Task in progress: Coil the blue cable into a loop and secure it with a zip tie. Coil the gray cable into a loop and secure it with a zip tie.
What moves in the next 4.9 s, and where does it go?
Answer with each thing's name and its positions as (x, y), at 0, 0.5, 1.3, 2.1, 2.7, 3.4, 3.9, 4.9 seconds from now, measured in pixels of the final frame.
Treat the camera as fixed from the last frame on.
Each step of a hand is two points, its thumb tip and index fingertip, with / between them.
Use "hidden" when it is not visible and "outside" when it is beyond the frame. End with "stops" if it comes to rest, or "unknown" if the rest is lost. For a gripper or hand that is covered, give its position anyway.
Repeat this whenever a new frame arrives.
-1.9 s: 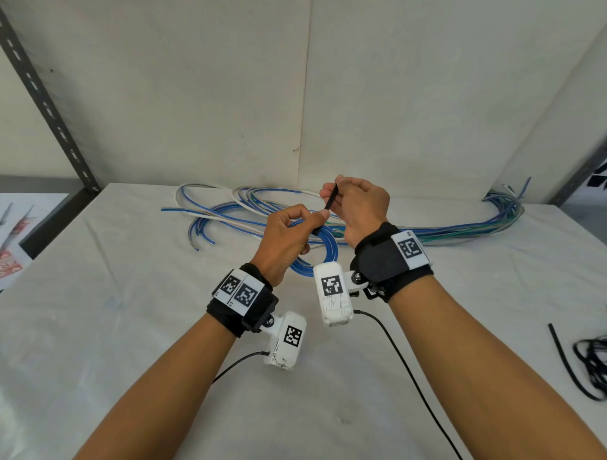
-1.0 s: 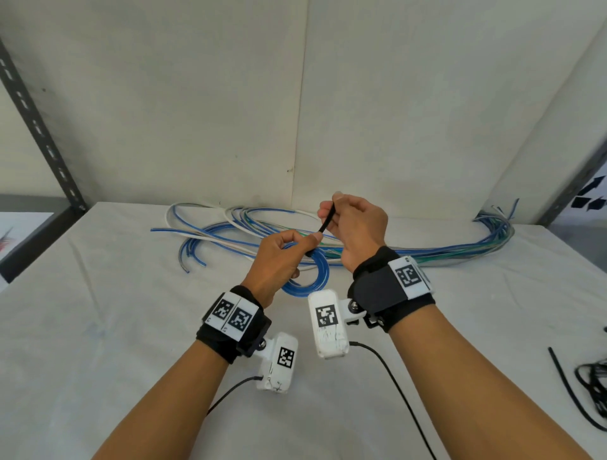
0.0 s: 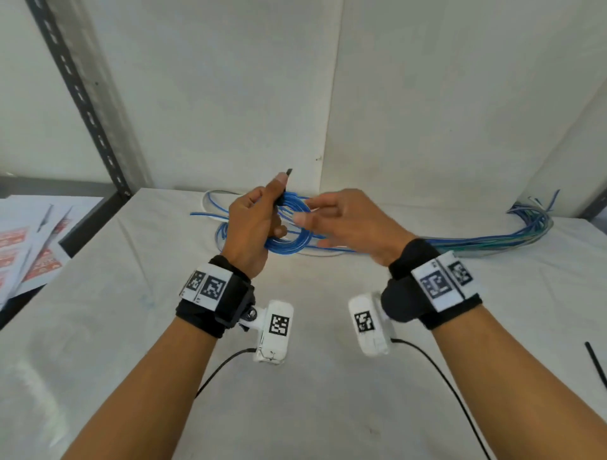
blue and gray coiled cable: (287, 224) (216, 208) (156, 210) (127, 285) (116, 293) (109, 290) stops
black zip tie: (285, 184) (219, 183) (155, 183) (131, 243) (119, 245) stops
blue and gray cable: hidden hidden hidden hidden hidden hidden (267, 130) (314, 154)
left hand: (286, 178)/(281, 203) (194, 212)/(200, 205) (120, 217)/(135, 210) (97, 283)/(100, 282) (116, 274)/(113, 278) (299, 210)/(298, 231) (260, 131)/(268, 161) (307, 149)/(307, 180)
right hand: (306, 205)/(306, 204) (228, 202)/(232, 207) (168, 217)/(170, 210) (131, 280)/(144, 279) (164, 263)/(172, 255) (314, 236)/(312, 234) (413, 241)/(410, 237) (397, 195)/(380, 191)

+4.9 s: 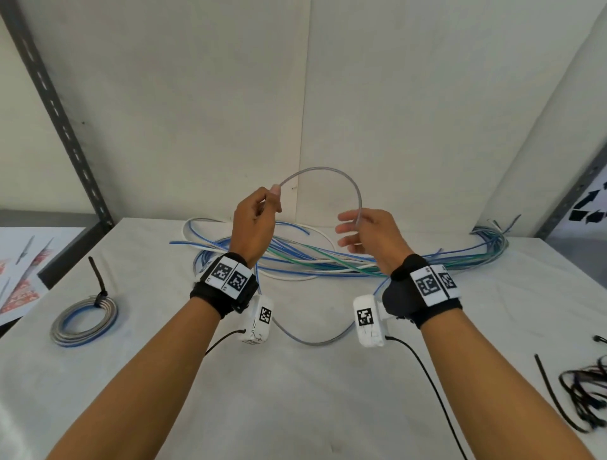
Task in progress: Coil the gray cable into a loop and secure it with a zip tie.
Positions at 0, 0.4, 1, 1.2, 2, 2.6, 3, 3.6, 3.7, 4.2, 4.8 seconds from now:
blue and gray cable: (281, 190) (275, 203) (289, 236) (290, 244) (287, 231) (289, 218) (285, 226) (300, 247) (300, 252) (284, 234) (268, 219)
left hand: (273, 186)/(275, 213) (263, 211)/(276, 217) (284, 233)/(296, 231) (289, 245)/(297, 238) (281, 218)/(289, 226) (274, 212)/(284, 214) (274, 218)/(281, 224) (298, 218)/(301, 233) (304, 221)/(298, 244) (281, 205)/(267, 230) (250, 205)/(252, 212)
right hand: (359, 224)/(343, 220) (324, 231)/(321, 230) (322, 232)/(319, 229) (321, 238)/(319, 233) (277, 260)/(284, 251) (309, 234)/(314, 222) (311, 242)/(296, 231) (311, 253)/(300, 252) (312, 252)/(300, 253) (320, 242)/(318, 235) (315, 232)/(310, 231)

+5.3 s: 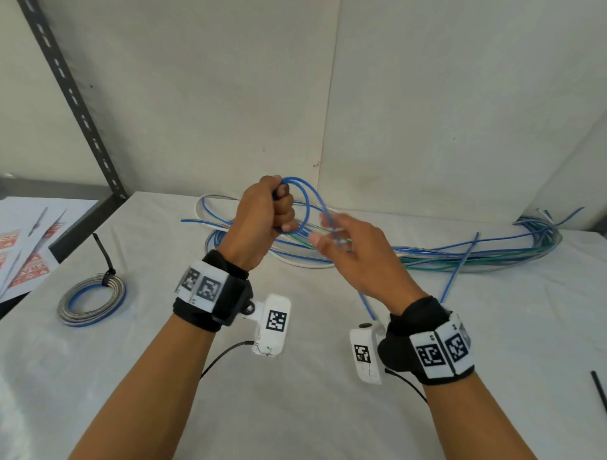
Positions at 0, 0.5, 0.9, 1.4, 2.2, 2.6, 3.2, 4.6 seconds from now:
blue and gray cable: (299, 203) (311, 207) (315, 215) (326, 250) (313, 206) (325, 249) (313, 212) (312, 212)
left hand: (276, 182)/(274, 196) (294, 186)/(292, 201) (298, 191)/(306, 211) (331, 216)/(329, 243) (290, 175)/(301, 199) (315, 211)/(317, 235) (291, 178)/(294, 206) (289, 179)/(301, 203)
right hand: (317, 232)/(316, 223) (336, 204)/(334, 194) (336, 210)/(338, 206) (339, 235)/(338, 232) (325, 215)/(329, 211) (335, 230)/(332, 224) (333, 212)/(333, 201) (332, 214)/(339, 210)

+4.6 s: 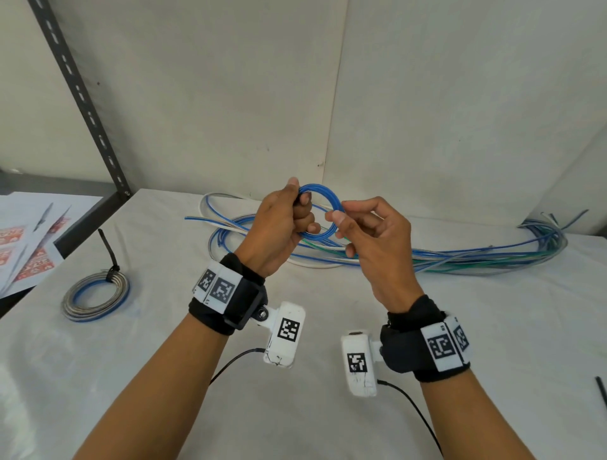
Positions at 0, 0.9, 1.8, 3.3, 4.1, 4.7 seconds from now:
blue and gray cable: (317, 212) (320, 221) (332, 253) (322, 235) (320, 207) (324, 229)
left hand: (294, 178)/(306, 203) (310, 180)/(304, 215) (320, 219)/(323, 243) (316, 198)/(310, 223) (297, 176)/(298, 202) (304, 198)/(318, 222)
right hand: (336, 214)/(343, 210) (353, 212)/(353, 213) (336, 238)/(332, 228) (356, 219)/(348, 210) (336, 208)/(347, 204) (342, 218)/(336, 199)

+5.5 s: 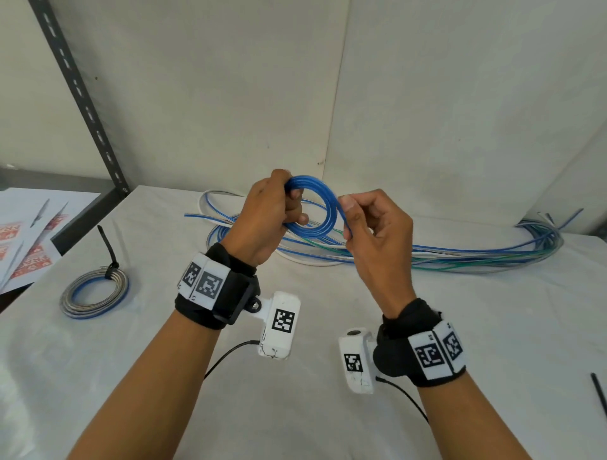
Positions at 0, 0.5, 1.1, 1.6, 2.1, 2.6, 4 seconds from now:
blue and gray cable: (310, 206) (319, 207) (332, 247) (314, 202) (316, 193) (326, 246) (328, 232)
left hand: (286, 176)/(290, 197) (292, 184)/(297, 198) (324, 209)/(325, 244) (289, 167)/(291, 192) (287, 167)/(293, 190) (334, 203)/(323, 236) (320, 193)/(322, 223)
right hand: (345, 200)/(340, 209) (349, 203)/(330, 206) (344, 220)/(334, 228) (368, 196)/(361, 205) (343, 204)/(336, 196) (339, 233)/(334, 228) (351, 220)/(350, 209)

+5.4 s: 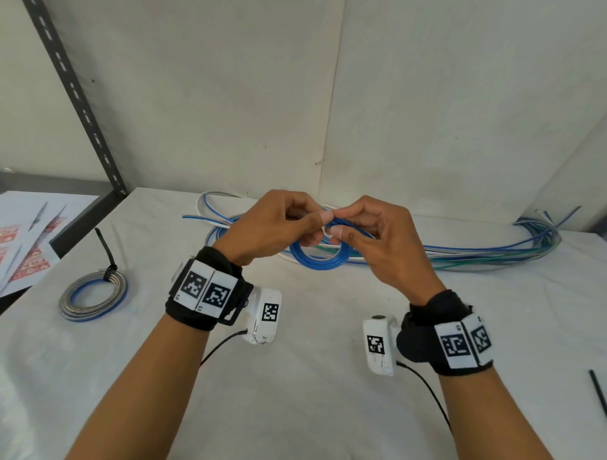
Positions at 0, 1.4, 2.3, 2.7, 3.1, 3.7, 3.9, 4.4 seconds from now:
blue and gray cable: (321, 243) (323, 217) (327, 222) (329, 204) (327, 200) (312, 243) (315, 237) (318, 249)
left hand: (328, 214)/(324, 228) (309, 206)/(313, 194) (311, 207)/(310, 210) (311, 197)/(311, 192) (307, 183)/(311, 184) (322, 199)/(319, 231) (322, 194)/(318, 226) (313, 211)/(317, 238)
right hand: (336, 230)/(335, 219) (349, 211)/(354, 205) (347, 214)/(351, 207) (354, 206)/(361, 196) (348, 213)/(356, 190) (338, 229)/(330, 217) (338, 217)/(337, 213) (330, 238)/(335, 226)

